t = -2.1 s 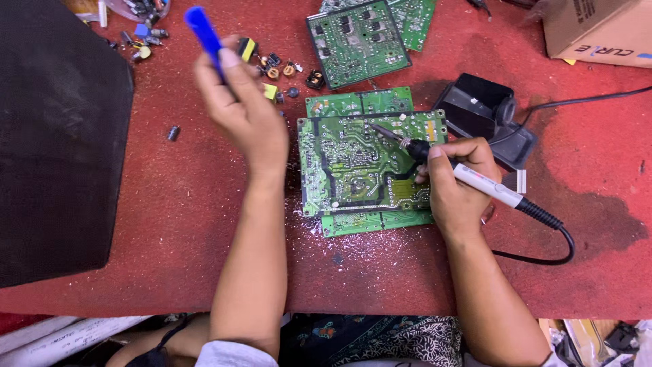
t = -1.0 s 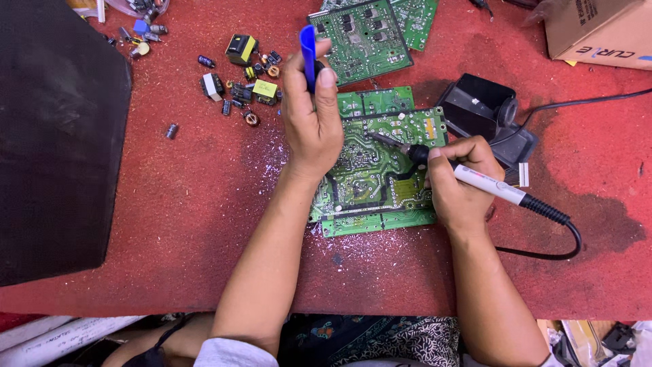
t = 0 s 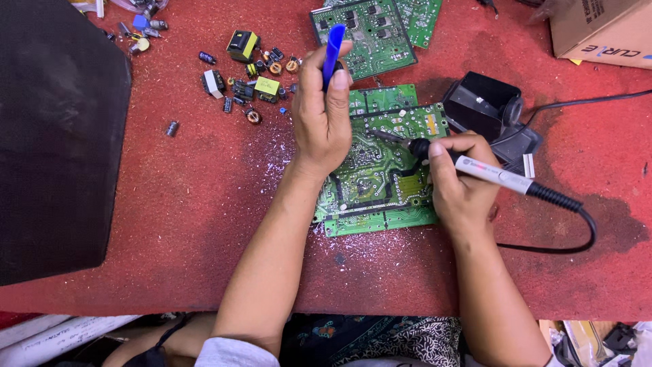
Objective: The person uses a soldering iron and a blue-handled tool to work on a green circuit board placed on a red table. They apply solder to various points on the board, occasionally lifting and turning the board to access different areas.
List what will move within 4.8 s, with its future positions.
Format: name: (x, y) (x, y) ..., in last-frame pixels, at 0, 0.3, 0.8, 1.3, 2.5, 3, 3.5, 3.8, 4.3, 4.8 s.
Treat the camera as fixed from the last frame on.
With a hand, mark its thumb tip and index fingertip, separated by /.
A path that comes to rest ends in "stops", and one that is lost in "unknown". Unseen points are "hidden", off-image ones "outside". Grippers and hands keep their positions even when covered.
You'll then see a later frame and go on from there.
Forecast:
blue-handled desoldering pump: (330, 73) (334, 73) (333, 74) (335, 74) (340, 77) (343, 75) (342, 75) (326, 69) (282, 66) (305, 68)
white and black soldering iron: (469, 166) (465, 164) (473, 133) (484, 111) (485, 113) (480, 102) (479, 95) stops
left hand: (339, 77)/(343, 45) (343, 79)/(346, 46) (341, 78)/(347, 46) (342, 78)/(349, 46) (347, 84)/(352, 51) (349, 83)/(356, 51) (349, 82)/(356, 50) (337, 77)/(340, 47) (261, 54)/(280, 27) (291, 58)/(309, 35)
right hand: (436, 144)/(439, 150) (436, 138)/(440, 152) (440, 111)/(444, 131) (452, 93)/(452, 117) (464, 91)/(462, 119) (454, 85)/(455, 111) (450, 82)/(449, 105) (446, 81)/(451, 105) (442, 81)/(448, 104) (440, 81)/(447, 103)

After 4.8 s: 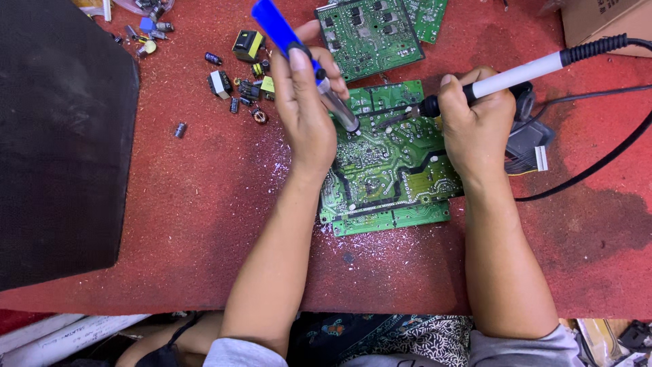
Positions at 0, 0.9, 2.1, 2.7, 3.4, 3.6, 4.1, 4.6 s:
blue-handled desoldering pump: (311, 67) (328, 65) (326, 65) (325, 64) (325, 64) (324, 64) (312, 68) (307, 74)
left hand: (297, 58)/(315, 33) (326, 67)/(341, 31) (321, 63)/(339, 31) (323, 65)/(338, 31) (323, 64)/(338, 30) (320, 63)/(335, 29) (300, 62)/(311, 28) (301, 66)/(298, 33)
right hand: (448, 77)/(456, 99) (447, 79)/(454, 100) (445, 75)/(458, 86) (442, 80)/(455, 90) (436, 74)/(450, 88) stops

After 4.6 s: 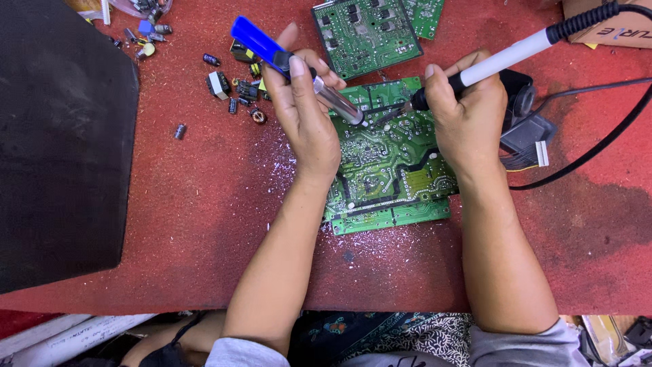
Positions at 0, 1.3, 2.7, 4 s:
blue-handled desoldering pump: (302, 73) (380, 55) (280, 51) (304, 80)
white and black soldering iron: (474, 73) (553, 79) (511, 115) (486, 121)
left hand: (295, 66)/(291, 33) (400, 79)/(384, 28) (292, 54)/(284, 13) (279, 68)/(286, 33)
right hand: (430, 68)/(447, 82) (526, 51)/(529, 75) (476, 95)/(481, 115) (451, 100)/(457, 117)

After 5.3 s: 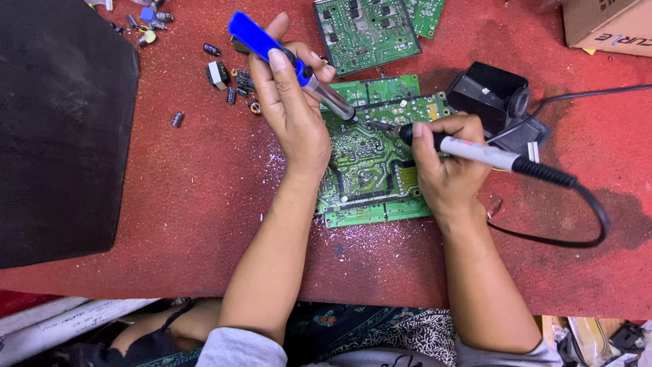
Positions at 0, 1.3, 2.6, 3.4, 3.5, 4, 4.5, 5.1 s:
blue-handled desoldering pump: (296, 68) (298, 70) (300, 69) (300, 70) (300, 70) (301, 71) (306, 71) (339, 56)
white and black soldering iron: (458, 148) (444, 172) (451, 164) (459, 156) (460, 154) (461, 152) (461, 154) (523, 152)
left hand: (274, 58)/(282, 24) (275, 58)/(283, 25) (280, 60)/(289, 25) (278, 60)/(285, 25) (278, 60)/(287, 25) (296, 59)/(285, 26) (300, 60)/(292, 27) (368, 68)/(339, 19)
right hand: (421, 125)/(433, 131) (402, 136)/(431, 149) (414, 132)/(433, 146) (430, 125)/(438, 145) (430, 124)/(440, 145) (426, 126)/(438, 141) (425, 129)/(436, 140) (489, 111)/(503, 136)

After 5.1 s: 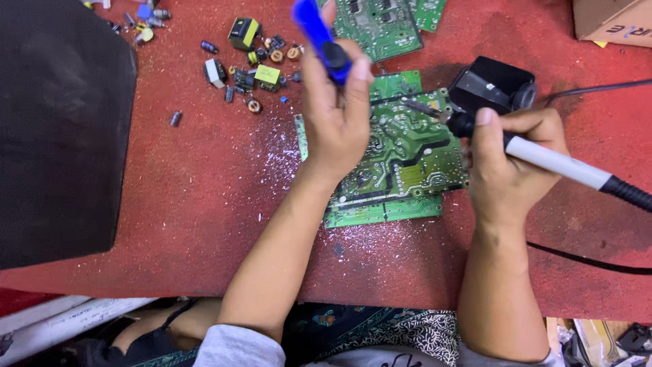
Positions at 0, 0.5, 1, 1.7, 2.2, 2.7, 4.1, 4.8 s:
blue-handled desoldering pump: (330, 53) (268, 32) (203, 79) (226, 81) (244, 83) (247, 82) (248, 80) (233, 93)
white and black soldering iron: (524, 150) (538, 146) (468, 155) (455, 164) (448, 165) (450, 166) (486, 149) (475, 156)
large green circuit board with black lines: (381, 149) (386, 151) (374, 150) (372, 152) (372, 152) (371, 152) (371, 152) (373, 159)
left hand: (360, 65)/(329, 13) (290, 35)/outside (195, 63)/(147, 41) (229, 76)/(198, 39) (255, 79)/(227, 38) (259, 78)/(231, 38) (212, 65)/(207, 33) (249, 94)/(238, 71)
right hand: (489, 108)/(503, 134) (497, 103)/(512, 128) (426, 126)/(441, 136) (417, 132)/(430, 147) (410, 132)/(423, 141) (414, 132)/(427, 147) (454, 112)/(461, 136) (441, 120)/(449, 146)

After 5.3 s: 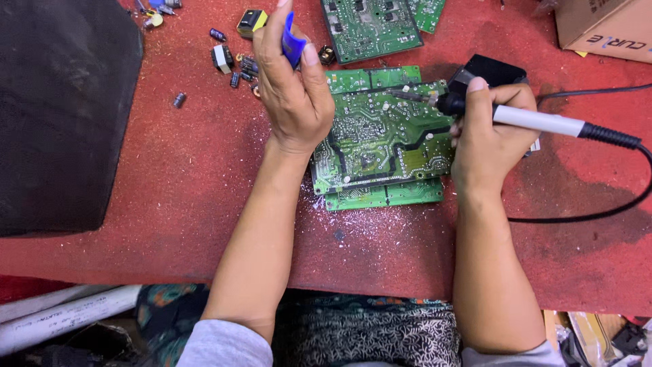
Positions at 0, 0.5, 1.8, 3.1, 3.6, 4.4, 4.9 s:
blue-handled desoldering pump: (292, 47) (267, 42) (268, 38) (289, 54) (297, 56) stops
white and black soldering iron: (507, 115) (530, 111) (504, 115) (486, 130) (485, 131) (476, 137) (453, 162)
left hand: (306, 53)/(281, 13) (278, 49)/(254, 14) (276, 43)/(255, 1) (267, 41)/(252, 9) (280, 43)/(263, 11) (277, 46)/(258, 10) (290, 46)/(269, 6)
right hand: (482, 79)/(488, 107) (516, 76)/(515, 101) (486, 90)/(485, 107) (445, 107)/(455, 109) (444, 110)/(453, 111) (440, 113)/(447, 120) (415, 128)/(428, 137)

